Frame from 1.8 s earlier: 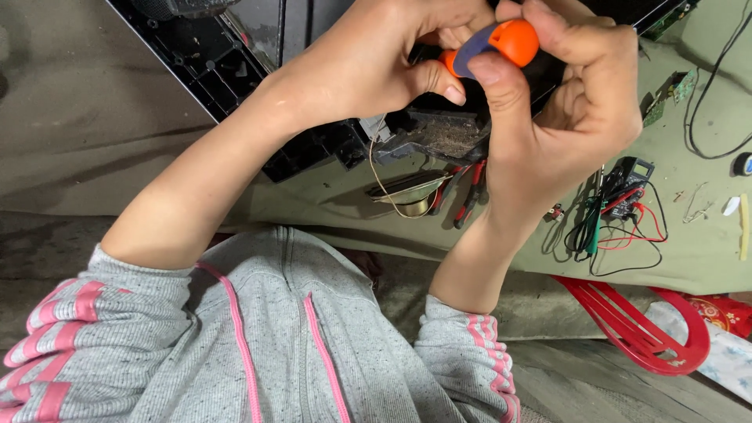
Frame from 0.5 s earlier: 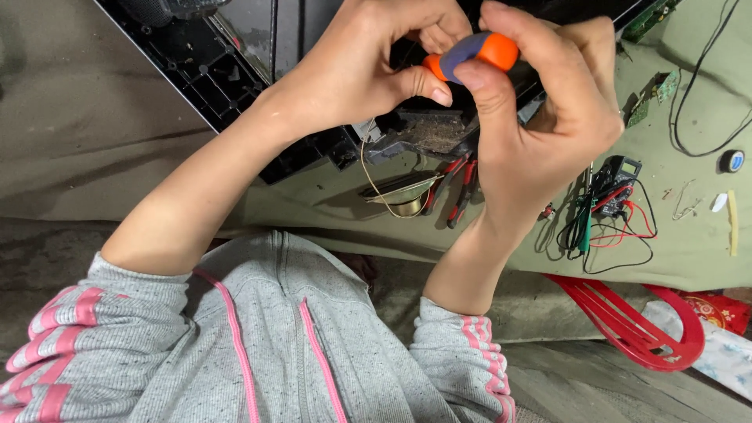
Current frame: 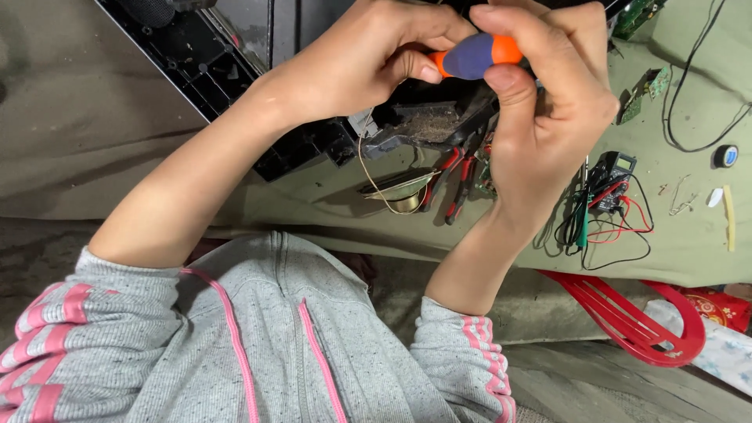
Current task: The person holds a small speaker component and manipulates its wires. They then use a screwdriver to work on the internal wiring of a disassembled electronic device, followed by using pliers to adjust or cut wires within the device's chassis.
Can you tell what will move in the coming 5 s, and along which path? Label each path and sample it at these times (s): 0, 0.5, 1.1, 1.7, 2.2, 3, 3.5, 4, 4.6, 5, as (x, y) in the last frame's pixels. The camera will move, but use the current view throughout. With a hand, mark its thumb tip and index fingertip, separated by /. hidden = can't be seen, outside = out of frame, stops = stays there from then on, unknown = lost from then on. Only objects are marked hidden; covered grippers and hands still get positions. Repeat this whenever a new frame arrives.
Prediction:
orange and blue screwdriver: (461, 60) (456, 60) (452, 63) (450, 47) (443, 45) (443, 45) (450, 49) stops
left hand: (414, 62)/(476, 59) (446, 92)/(443, 58) (444, 92)/(472, 56) (422, 64)/(443, 71) (438, 94)/(437, 55) (437, 77)/(465, 50) (456, 100)/(445, 55) (434, 72)/(465, 58) (447, 107)/(452, 57) (445, 68)/(476, 44)
right hand: (502, 51)/(484, 11) (457, 45)/(493, 10) (474, 59)/(473, 32) (437, 47)/outside (462, 30)/(477, 4) (451, 26)/(477, 0) (434, 42)/outside (475, 37)/outside (451, 34)/(516, 11) (487, 41)/(485, 14)

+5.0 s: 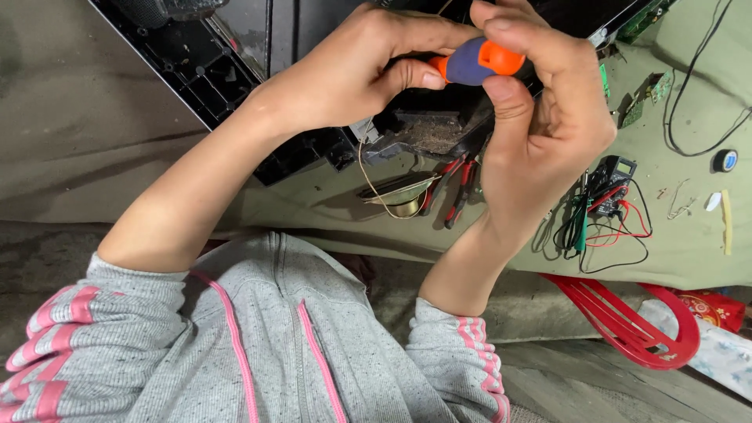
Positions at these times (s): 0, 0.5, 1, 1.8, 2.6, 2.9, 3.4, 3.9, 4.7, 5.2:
orange and blue screwdriver: (463, 65) (456, 63) (460, 71) (456, 66) (454, 71) (456, 64) (447, 66) (443, 69) (452, 67) (451, 68)
left hand: (451, 81)/(485, 57) (447, 89)/(453, 64) (453, 98)/(448, 78) (418, 74)/(463, 64) (450, 92)/(458, 71) (454, 110)/(450, 62) (439, 86)/(452, 63) (444, 105)/(452, 72) (434, 98)/(455, 59) (439, 108)/(447, 54)
right hand: (499, 65)/(497, 32) (471, 60)/(511, 22) (463, 85)/(489, 29) (504, 74)/(490, 23) (493, 76)/(470, 28) (457, 52)/outside (491, 78)/(488, 20) (457, 69)/(510, 12) (479, 79)/(502, 22) (465, 65)/(524, 16)

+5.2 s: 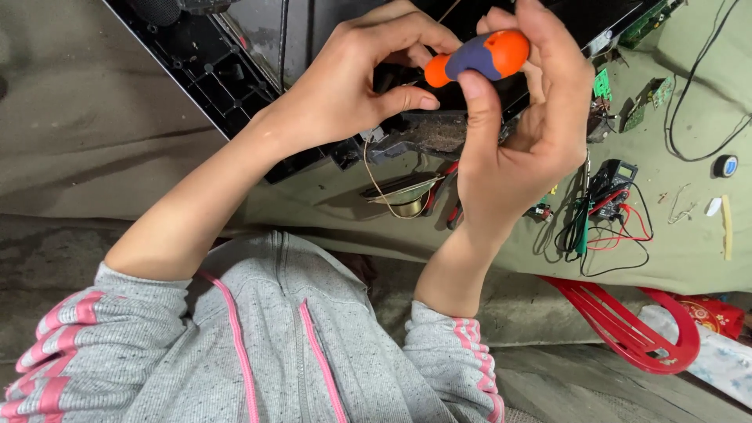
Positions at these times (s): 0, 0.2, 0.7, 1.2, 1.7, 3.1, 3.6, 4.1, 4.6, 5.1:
orange and blue screwdriver: hidden hidden hidden hidden (636, 199) (484, 149) stops
red-handled pliers: (449, 182) (449, 182) (449, 182) (449, 182) (449, 182) (449, 182) (463, 167) (468, 170) (458, 191) (444, 252)
left hand: (445, 106)/(454, 52) (426, 90)/(439, 29) (382, 113)/(387, 103) (354, 126)/(353, 114) (368, 109)/(356, 100) (359, 108)/(380, 72) (360, 108)/(384, 74) (359, 108)/(380, 74) (357, 106)/(383, 74) (360, 105)/(368, 81)
right hand: (474, 62)/(533, 14) (497, 72)/(542, 17) (516, 96)/(573, 49) (585, 150)/(686, 115) (694, 241)/(722, 230) (427, 200)/(445, 204) (426, 211)/(446, 198) (448, 212)/(446, 211) (466, 252)/(453, 243) (494, 355)/(484, 307)

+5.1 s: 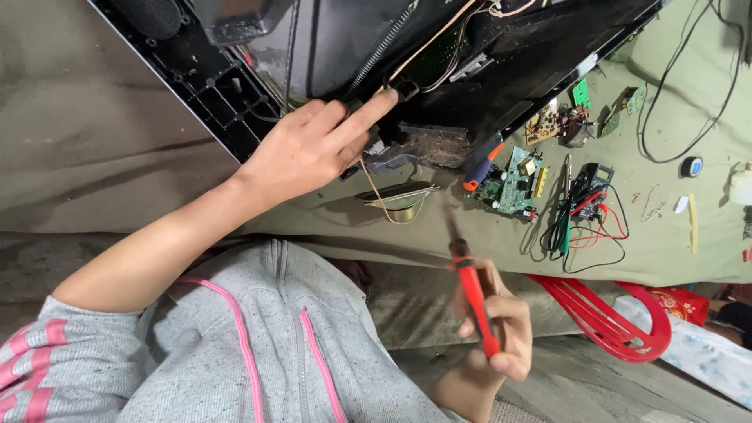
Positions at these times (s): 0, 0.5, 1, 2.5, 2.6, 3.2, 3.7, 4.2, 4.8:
red-handled pliers: (469, 280) (413, 267) (372, 260) (409, 164) (413, 151) (420, 130) (427, 131) (421, 127) (406, 127)
left hand: (363, 123)/(371, 101) (364, 143)/(381, 130) (380, 242)/(397, 232) (413, 153)/(422, 124) (408, 141)/(416, 107) (403, 100)/(403, 80) (414, 96)/(427, 81) (404, 97)/(427, 72) (394, 82)/(418, 52)
right hand: (496, 359)/(485, 314) (472, 344)/(434, 326) (485, 338)/(415, 301) (488, 152)/(538, 103) (482, 139)/(559, 99) (448, 133)/(449, 125) (446, 121)/(450, 124) (439, 120)/(437, 126) (437, 122)/(433, 133)

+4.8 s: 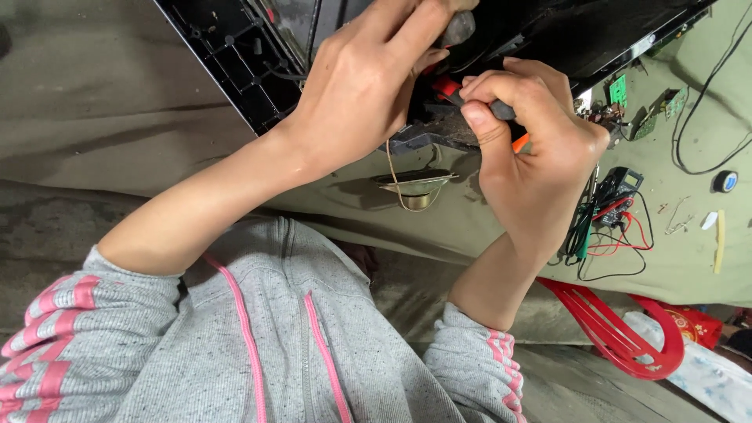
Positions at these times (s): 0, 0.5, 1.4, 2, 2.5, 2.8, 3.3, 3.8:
red-handled pliers: (447, 82) (440, 81) (436, 84) (439, 87) (462, 93) (453, 88) (441, 80) (441, 79)
left hand: (430, 44)/(463, 7) (430, 52)/(466, 13) (435, 34)/(446, 9) (437, 161)/(459, 2) (480, 156)/outside (461, 118)/(477, 21) (463, 114)/(472, 22) (466, 114)/(465, 26)
right hand: (477, 88)/(470, 102) (468, 91)/(463, 95) (458, 97)/(456, 106) (463, 100)/(458, 101) (461, 98)/(502, 89) (435, 92)/(497, 97) (475, 86)/(538, 60) (521, 107)/(547, 74)

